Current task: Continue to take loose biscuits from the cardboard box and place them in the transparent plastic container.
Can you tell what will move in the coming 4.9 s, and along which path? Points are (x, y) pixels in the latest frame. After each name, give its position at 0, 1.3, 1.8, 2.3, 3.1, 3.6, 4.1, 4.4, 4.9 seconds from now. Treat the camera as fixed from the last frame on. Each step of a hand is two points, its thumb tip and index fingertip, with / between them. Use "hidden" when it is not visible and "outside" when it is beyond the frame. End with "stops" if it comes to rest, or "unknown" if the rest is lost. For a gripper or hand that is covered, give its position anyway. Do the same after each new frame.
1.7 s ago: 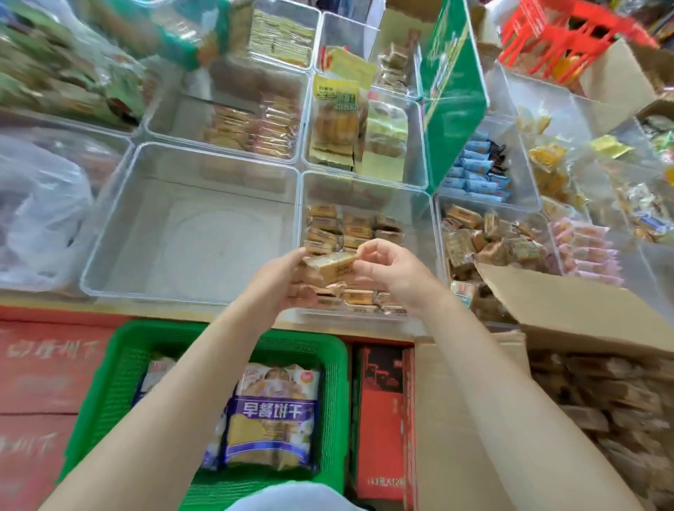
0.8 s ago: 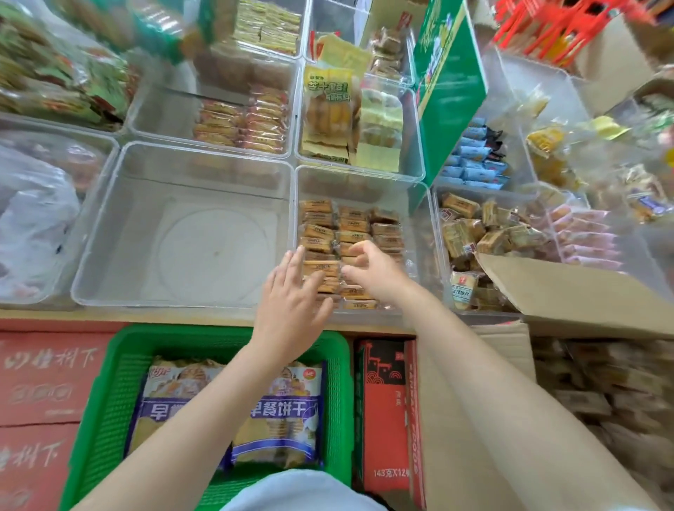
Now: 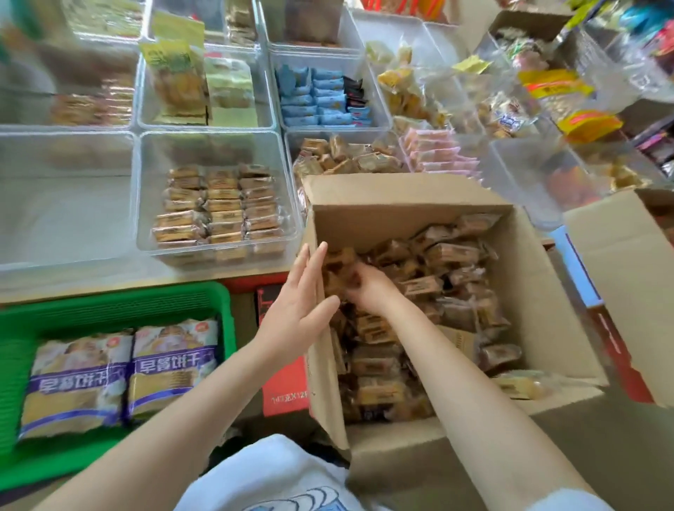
wrapped brown biscuit: (342, 276) (174, 180) (170, 211) stops
wrapped brown biscuit: hidden hidden hidden hidden hidden hidden (319, 239) (204, 230) (179, 176)
open cardboard box of biscuits: (432, 311) (433, 276) (433, 276) (433, 276) (421, 314) (426, 311) (431, 292) stops
left hand: (338, 294)/(326, 240) (153, 203)/(136, 163) (164, 236)/(126, 199) (161, 238)/(145, 209) (341, 315)/(342, 260) (339, 319)/(340, 259) (307, 257)/(282, 225) (191, 235)/(174, 197) (142, 207)/(121, 181)
right hand: (335, 282)/(339, 271) (187, 190)/(181, 167) (185, 207)/(179, 199) (180, 198)/(174, 188) (366, 315)/(367, 298) (325, 336)/(315, 326) (328, 238)/(315, 206) (213, 223)/(213, 206) (193, 179)/(189, 165)

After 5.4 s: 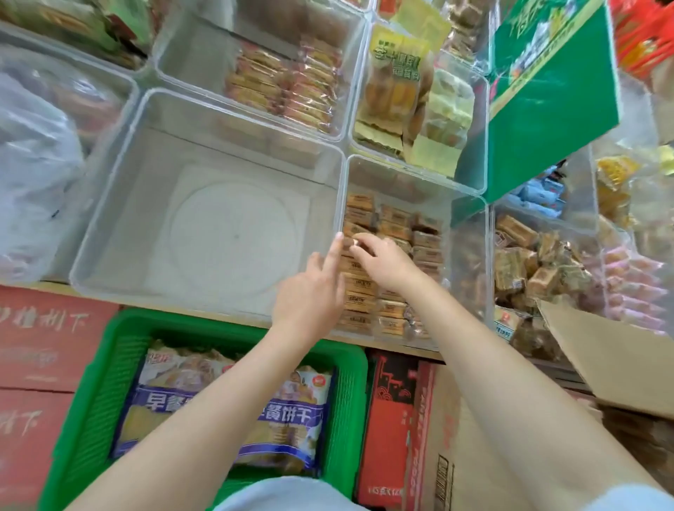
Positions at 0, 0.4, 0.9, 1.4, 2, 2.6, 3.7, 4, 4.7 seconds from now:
wrapped brown biscuit: hidden hidden hidden hidden hidden outside (357, 226) (356, 230) (363, 232)
open cardboard box of biscuits: (611, 443) (611, 443) (611, 443) (580, 474) (579, 475) (592, 463) stops
left hand: (342, 271)/(336, 228) (342, 279)/(336, 233) (486, 435)/(482, 416) outside/(555, 480) outside/(576, 491) outside/(663, 500) (342, 284)/(331, 246) (342, 288)/(334, 246) outside
right hand: (350, 243)/(353, 234) (362, 254)/(363, 230) (564, 394)/(544, 391) outside/(550, 510) outside outside (369, 236)/(359, 211) (369, 269)/(359, 229) outside/(649, 475)

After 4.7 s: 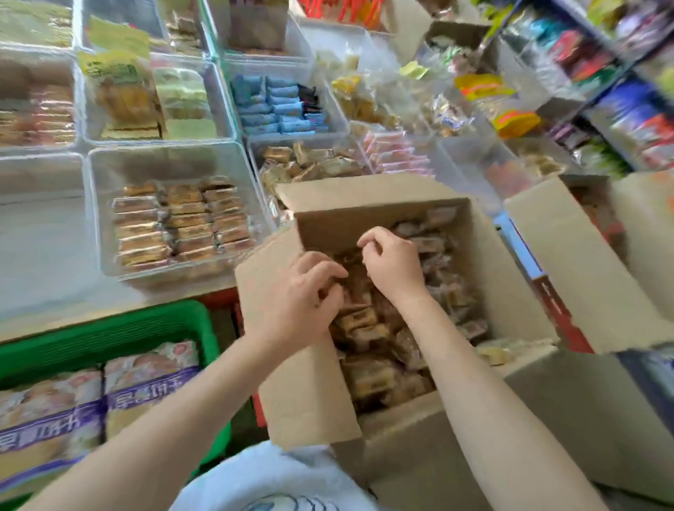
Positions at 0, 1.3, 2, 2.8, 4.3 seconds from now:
wrapped brown biscuit: hidden (189, 233) (146, 188) (139, 188) (139, 188)
left hand: (337, 285)/(342, 276) (167, 242)/(156, 217) (137, 268)/(90, 212) (227, 249)/(217, 232) (148, 199)/(136, 195)
right hand: (372, 244)/(361, 246) (200, 239)/(198, 223) (146, 181)/(143, 176) (249, 193)/(244, 206) (150, 211)/(160, 198)

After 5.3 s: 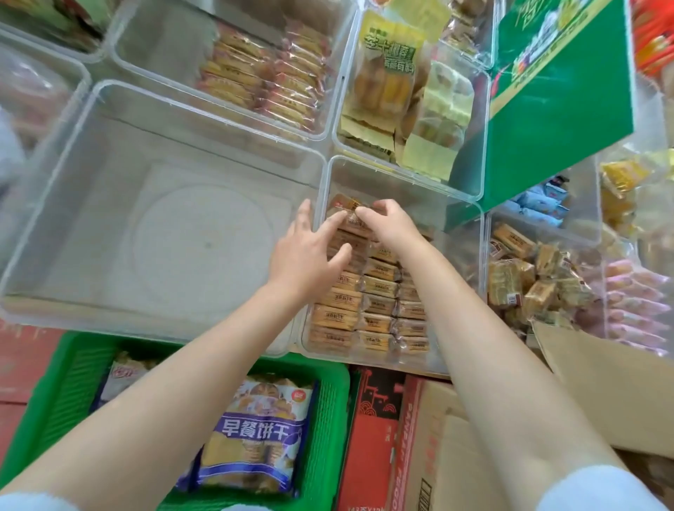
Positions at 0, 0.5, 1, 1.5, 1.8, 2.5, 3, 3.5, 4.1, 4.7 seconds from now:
wrapped brown biscuit: hidden hidden hidden hidden hidden hidden (656, 486) (639, 466) (396, 213) (373, 186)
open cardboard box of biscuits: (606, 448) (606, 448) (606, 448) (606, 448) (606, 448) (544, 490) (545, 489) (568, 479) stops
left hand: (348, 241)/(344, 206) (350, 239)/(345, 206) (348, 239)/(344, 206) (355, 280)/(351, 248) (559, 492)/(546, 427) outside/(599, 473) outside/(592, 460) outside/(637, 481) (368, 234)/(357, 191) (363, 234)/(351, 210)
right hand: (354, 207)/(368, 206) (352, 208)/(359, 203) (345, 206)/(360, 197) (413, 270)/(400, 256) (632, 467)/(616, 464) (642, 499)/(673, 462) outside/(658, 492) outside (410, 233)/(411, 211) (389, 199)/(394, 172)

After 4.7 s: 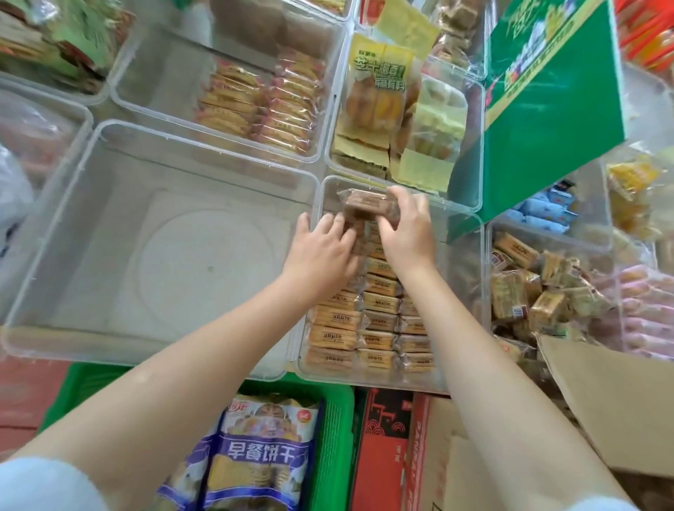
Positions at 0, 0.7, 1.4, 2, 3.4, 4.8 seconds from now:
wrapped brown biscuit: (368, 203) (349, 207) stops
wrapped brown biscuit: hidden hidden hidden outside (379, 357) (383, 352)
open cardboard box of biscuits: (611, 458) (611, 458) (611, 458) outside outside outside
left hand: (358, 252)/(347, 228) (344, 302)/(348, 269) outside outside (340, 402)/(341, 369) outside
right hand: (383, 216)/(387, 190) (376, 248)/(369, 222) outside outside (378, 361)/(383, 360) outside

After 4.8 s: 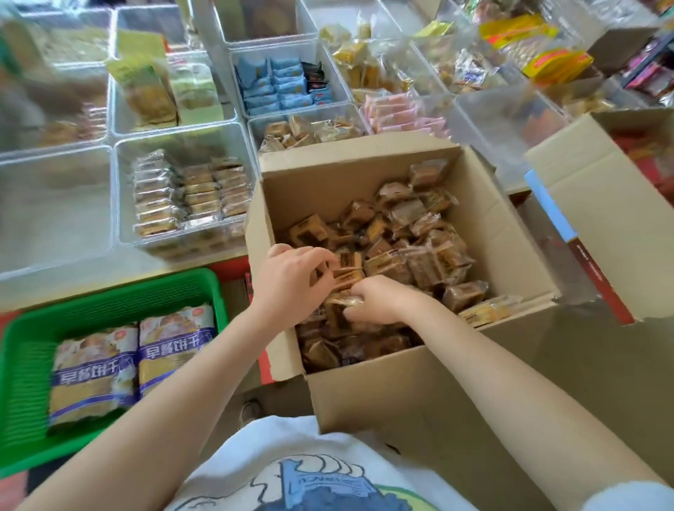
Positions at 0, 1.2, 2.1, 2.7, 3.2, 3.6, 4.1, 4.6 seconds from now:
wrapped brown biscuit: (343, 306) (187, 200) (196, 214) stops
wrapped brown biscuit: hidden hidden hidden (383, 266) (340, 222) (185, 192) (187, 174) (194, 207)
open cardboard box of biscuits: (390, 258) (406, 247) (406, 247) (385, 260) (386, 247) stops
left hand: (329, 262)/(337, 258) (137, 231)/(128, 213) (193, 228)/(201, 212) (331, 246)/(333, 247) (343, 237)/(331, 202) (166, 163)/(177, 176) (148, 205)/(147, 201) (167, 220)/(176, 213)
right hand: (345, 308)/(350, 303) (195, 199)/(194, 190) (203, 173)/(192, 176) (398, 265)/(390, 255) (340, 197)/(328, 218) (183, 155)/(192, 179) (195, 178)/(193, 169) (194, 207)/(195, 203)

